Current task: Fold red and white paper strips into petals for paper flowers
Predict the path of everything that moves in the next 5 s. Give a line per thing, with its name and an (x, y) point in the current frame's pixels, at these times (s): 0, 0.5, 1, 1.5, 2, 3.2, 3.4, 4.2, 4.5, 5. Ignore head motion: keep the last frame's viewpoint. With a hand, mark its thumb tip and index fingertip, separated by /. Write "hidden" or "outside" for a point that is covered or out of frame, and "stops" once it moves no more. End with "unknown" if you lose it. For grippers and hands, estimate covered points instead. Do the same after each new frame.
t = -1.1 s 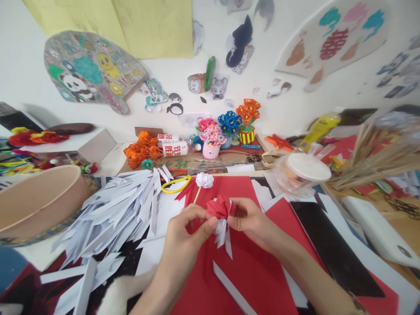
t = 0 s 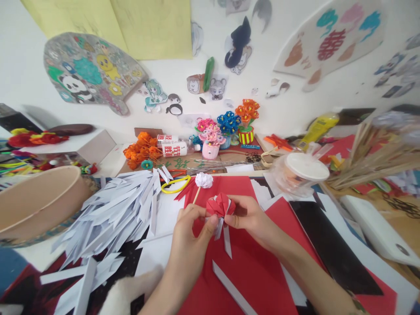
red and white paper flower: (220, 210) (220, 210) (220, 210) (221, 208) (221, 210) (215, 208) (217, 210) (217, 221) (219, 233) (220, 208)
left hand: (216, 215)/(212, 228) (214, 213)/(212, 229) (214, 211)/(211, 226) (212, 213)/(212, 218) (220, 217)/(215, 228) (214, 212)/(214, 220) (217, 214)/(215, 223) (212, 219)/(218, 227) (213, 223)/(217, 231) (219, 222)/(220, 224)
right hand: (221, 217)/(213, 210) (221, 215)/(214, 210) (224, 215)/(217, 209) (223, 213)/(218, 206) (229, 214)/(217, 207) (226, 209)/(224, 214) (225, 209)/(223, 216) (225, 214)/(221, 227) (228, 224)/(224, 233) (227, 205)/(227, 209)

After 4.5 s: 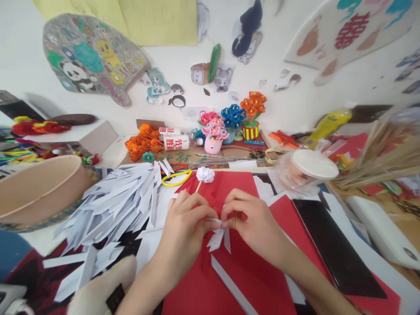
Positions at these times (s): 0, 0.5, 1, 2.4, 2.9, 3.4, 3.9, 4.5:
red and white paper flower: (218, 227) (220, 203) (218, 206) (225, 231) (222, 225) (217, 208) (221, 210) (227, 210)
left hand: (212, 218)/(216, 226) (218, 217)/(219, 219) (211, 209)/(209, 211) (210, 206)/(213, 217) (211, 208)/(215, 220) (200, 200)/(205, 212) (199, 209)/(204, 207) (201, 241)/(217, 224)
right hand: (227, 219)/(223, 228) (227, 200)/(228, 204) (222, 206)/(225, 215) (222, 200)/(227, 222) (218, 207)/(228, 221) (211, 223)/(214, 192) (219, 215)/(212, 198) (222, 212)/(212, 196)

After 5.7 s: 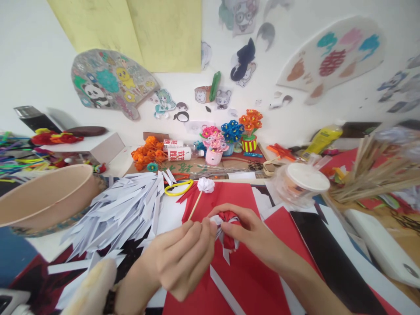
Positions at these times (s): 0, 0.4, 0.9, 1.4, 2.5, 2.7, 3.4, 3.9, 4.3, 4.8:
red and white paper flower: (226, 227) (228, 224) (227, 227) (224, 223) (227, 231) (225, 235) (230, 221) (222, 225) stops
left hand: (207, 244)/(213, 232) (208, 249)/(216, 237) (207, 259)/(214, 238) (202, 247)/(209, 229) (208, 238)/(214, 234) (206, 239)/(210, 237) (195, 218)/(202, 218) (219, 227)/(212, 233) (217, 225)/(212, 236) (216, 226)/(213, 238)
right hand: (218, 223)/(211, 219) (218, 229)/(209, 220) (219, 231)/(209, 218) (216, 237)/(214, 199) (221, 245)/(210, 223) (220, 249)/(208, 225) (228, 232)/(223, 200) (221, 237)/(212, 208) (221, 242)/(210, 212) (223, 239)/(210, 212)

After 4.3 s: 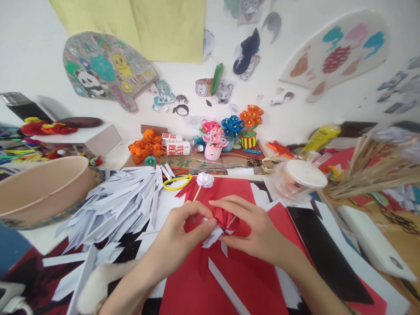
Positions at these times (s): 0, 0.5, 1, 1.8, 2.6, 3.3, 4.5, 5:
red and white paper flower: (220, 222) (222, 222) (220, 225) (221, 222) (220, 223) (216, 252) (212, 248) (211, 229)
left hand: (217, 219)/(211, 229) (216, 220)/(212, 231) (212, 218)/(204, 234) (217, 216)/(211, 230) (217, 222)/(212, 232) (225, 232)/(218, 243) (228, 233)/(217, 238) (203, 201)/(206, 210)
right hand: (220, 235)/(210, 206) (222, 232)/(210, 206) (218, 235)/(206, 210) (220, 237)/(211, 209) (219, 245)/(212, 212) (219, 249)/(222, 242) (217, 247)/(220, 247) (217, 227)/(222, 229)

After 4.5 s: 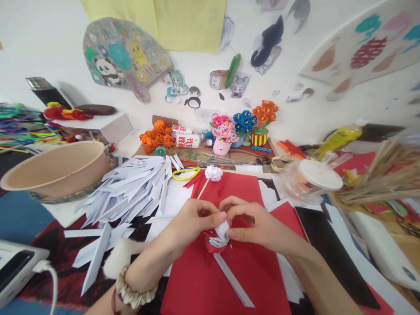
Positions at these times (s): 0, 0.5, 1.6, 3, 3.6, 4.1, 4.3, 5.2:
red and white paper flower: (219, 235) (219, 218) (225, 203) (223, 203) (225, 198) (236, 196) (238, 196) (236, 202)
left hand: (236, 222)/(224, 228) (213, 191)/(215, 200) (216, 204)/(219, 209) (222, 214)/(225, 209) (215, 208)/(224, 205) (211, 199)/(213, 202) (215, 200)/(214, 196) (221, 202)/(218, 204)
right hand: (224, 235)/(226, 236) (225, 216)/(229, 220) (229, 203)/(234, 208) (218, 210)/(223, 215) (226, 200)/(226, 201) (226, 213)/(232, 176) (229, 208)/(235, 178) (224, 213)/(228, 191)

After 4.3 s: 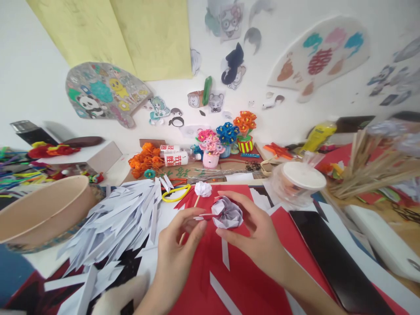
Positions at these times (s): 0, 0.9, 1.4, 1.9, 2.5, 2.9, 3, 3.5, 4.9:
red and white paper flower: (226, 214) (224, 221) (221, 226) (218, 220) (214, 221) (223, 228) (224, 229) (227, 231) (229, 235)
left hand: (203, 222)/(203, 217) (208, 224)/(206, 226) (204, 225)/(204, 230) (204, 223)/(205, 222) (204, 219)/(200, 220) (210, 220)/(204, 234) (212, 220)/(206, 237) (210, 222)/(205, 235) (211, 221)/(211, 238)
right hand: (217, 229)/(220, 196) (214, 234)/(216, 210) (211, 239)/(211, 212) (212, 228)/(211, 209) (209, 243)/(210, 206) (212, 238)/(212, 216) (212, 237)/(215, 220) (214, 238)/(219, 223) (218, 242)/(221, 229)

